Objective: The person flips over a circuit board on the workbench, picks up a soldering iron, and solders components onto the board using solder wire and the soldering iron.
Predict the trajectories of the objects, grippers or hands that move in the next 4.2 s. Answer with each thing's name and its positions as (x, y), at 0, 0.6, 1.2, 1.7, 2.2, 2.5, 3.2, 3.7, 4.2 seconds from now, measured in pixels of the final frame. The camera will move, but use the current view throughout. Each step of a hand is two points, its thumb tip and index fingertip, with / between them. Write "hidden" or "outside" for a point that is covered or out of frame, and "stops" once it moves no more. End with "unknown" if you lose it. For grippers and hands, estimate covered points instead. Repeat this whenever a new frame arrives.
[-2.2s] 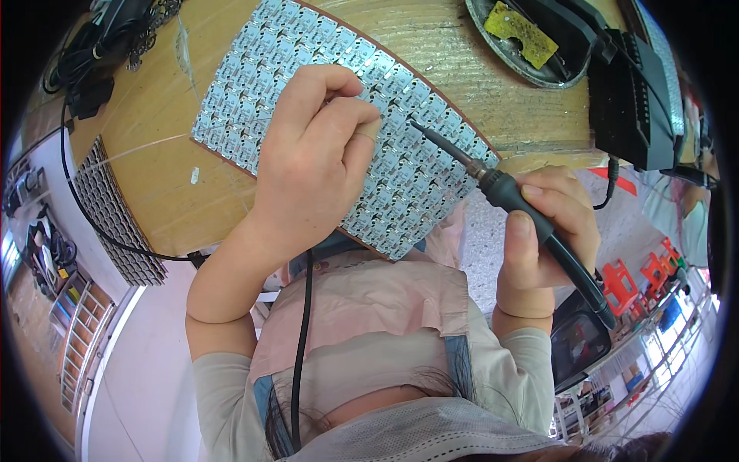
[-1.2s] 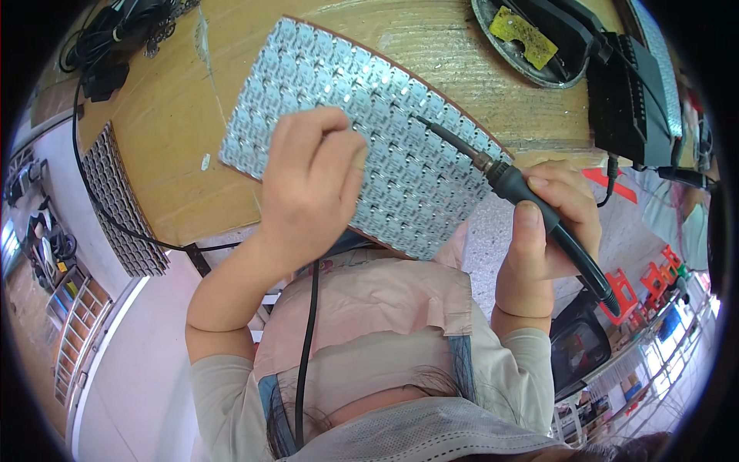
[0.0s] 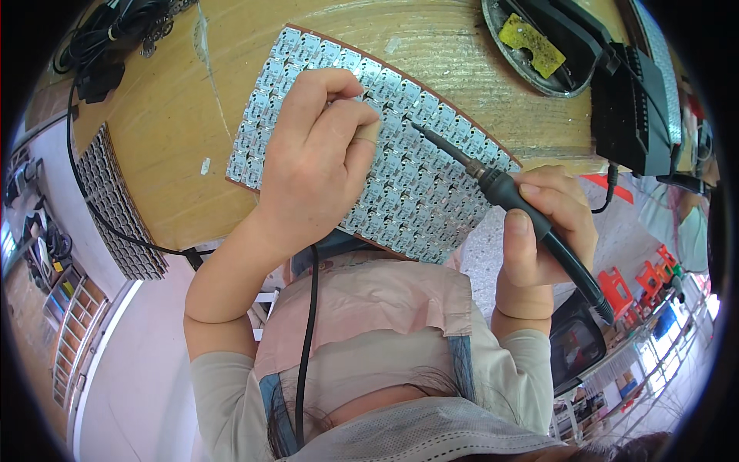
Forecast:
black soldering iron: (509, 196) (482, 180) (475, 168) (480, 164) (457, 148) (448, 148) (435, 133) (443, 133) (406, 116)
thin solder wire: (225, 179) (222, 205) (205, 189) (190, 128) (189, 116) (181, 117) (176, 107) (163, 109) (167, 96)
left hand: (369, 124)/(370, 117) (367, 122)/(366, 115) (339, 113)/(336, 107) (335, 111)/(329, 105) (331, 103)/(328, 97) (323, 101)/(315, 96) (310, 94)/(303, 90) (288, 88)/(275, 87) (297, 83)/(283, 83)
right hand: (503, 202)/(529, 184) (476, 184)/(502, 165) (468, 173)/(495, 152) (469, 173)/(497, 149) (448, 159)/(476, 132) (443, 159)/(470, 130) (424, 139)/(455, 111) (431, 142)/(463, 114) (392, 128)/(422, 95)

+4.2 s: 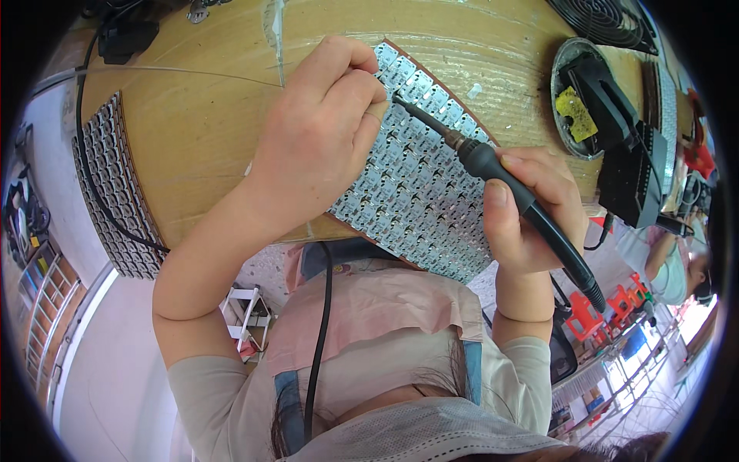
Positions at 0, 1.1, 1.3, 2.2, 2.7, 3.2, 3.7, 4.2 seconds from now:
black soldering iron: (494, 172) (482, 155) (503, 158) (471, 137) (519, 147) (526, 117) (509, 104) (522, 109)
thin solder wire: (225, 75) (211, 69) (203, 67) (220, 59) (189, 98) (184, 56) (230, 27) (193, 44)
left hand: (380, 103)/(372, 100) (350, 90)/(349, 83) (340, 85)/(338, 80) (343, 78)/(339, 74) (315, 103)/(313, 99) (333, 46)/(331, 40) (355, 52)/(350, 50) (343, 50)/(338, 48)
right hand: (479, 178)/(513, 159) (467, 161)/(500, 141) (485, 163)/(521, 145) (452, 140)/(484, 120) (506, 151)/(540, 133) (506, 114)/(526, 101) (489, 104)/(514, 84) (503, 117)/(531, 99)

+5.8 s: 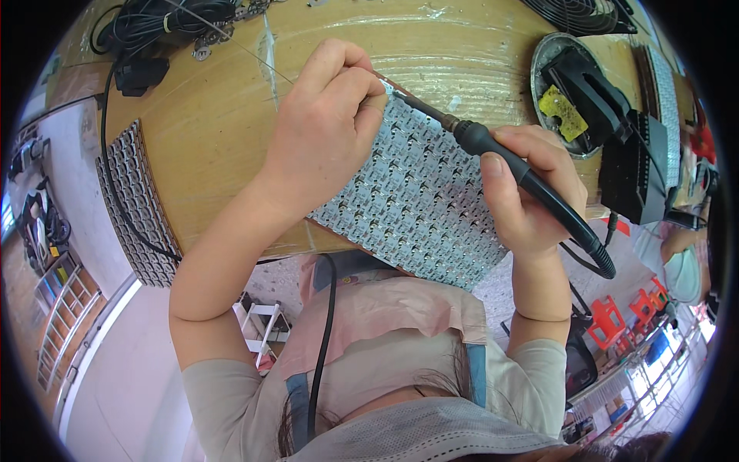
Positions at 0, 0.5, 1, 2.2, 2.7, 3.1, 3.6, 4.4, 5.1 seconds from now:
black soldering iron: (494, 152) (511, 167) (513, 169) (531, 194) (525, 198) (536, 211) (536, 211) (544, 225) (551, 233)
thin solder wire: (248, 51) (262, 52) (258, 57) (269, 91) (279, 81) (286, 76) (296, 68) (296, 124) (297, 150)
left hand: (378, 96)/(376, 90) (393, 106)/(390, 99) (386, 109)/(387, 102) (406, 127)/(410, 120) (420, 131)/(424, 126) unknown
right hand: (478, 154)/(505, 137) (498, 168)/(525, 155) (499, 171)/(524, 157) (520, 198)/(545, 186) (513, 200)/(540, 189) (527, 213)/(553, 203) (527, 214)/(552, 203) (535, 225)/(559, 216) (542, 236)/(566, 227)

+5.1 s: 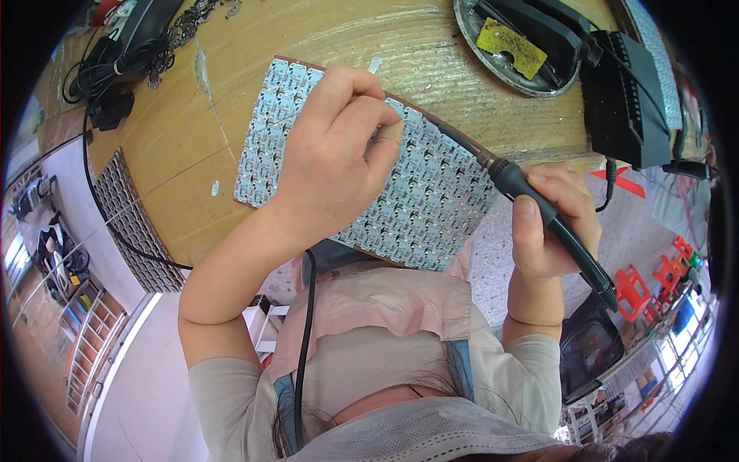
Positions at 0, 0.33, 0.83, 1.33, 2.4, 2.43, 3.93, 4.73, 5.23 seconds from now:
black soldering iron: (520, 187) (516, 189) (530, 203) (523, 203) (548, 220) (550, 220) (549, 229) (545, 224) (558, 231)
thin solder wire: (225, 148) (233, 145) (239, 137) (245, 141) (255, 131) (255, 131) (292, 252) (277, 143) (285, 144)
left hand: (387, 124)/(387, 118) (400, 127)/(401, 122) (408, 134)/(411, 127) (421, 134)/(425, 127) (427, 145)/(434, 141) (427, 146)/(434, 142) (446, 223)/(453, 223) (444, 155)/(446, 153) (453, 158)/(456, 154)
right hand: (509, 193)/(538, 178) (505, 191)/(533, 176) (521, 208)/(547, 193) (515, 205)/(541, 190) (542, 224)/(564, 213) (544, 225)/(566, 215) (545, 230)/(567, 221) (538, 223)/(561, 214) (552, 234)/(574, 226)

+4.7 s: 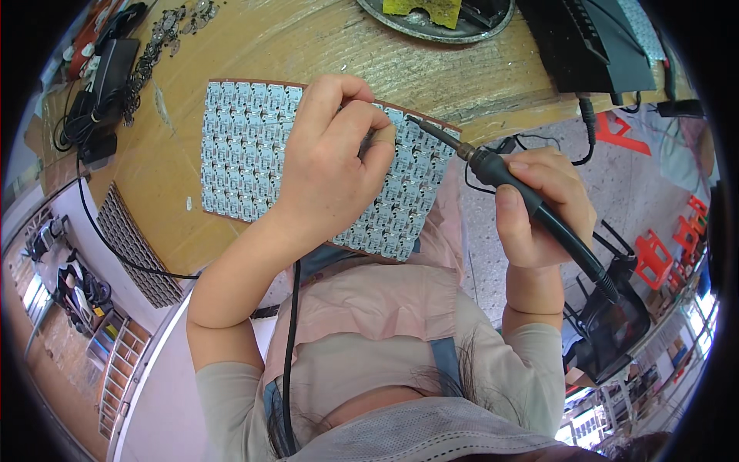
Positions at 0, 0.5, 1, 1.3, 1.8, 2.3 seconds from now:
black soldering iron: (503, 180) (523, 187) (514, 189) (544, 177) (525, 163) (506, 174)
thin solder wire: (214, 155) (218, 154) (230, 109) (213, 189) (202, 154) (210, 158)
left hand: (381, 130)/(378, 127) (390, 131)/(389, 126) (397, 131)/(396, 125) (387, 181)/(389, 178) (375, 131)/(373, 126) (376, 131)/(375, 124)
right hand: (496, 182)/(521, 165) (518, 192)/(543, 176) (509, 192)/(532, 176) (536, 191)/(562, 172) (517, 165)/(548, 147) (497, 178)/(522, 158)

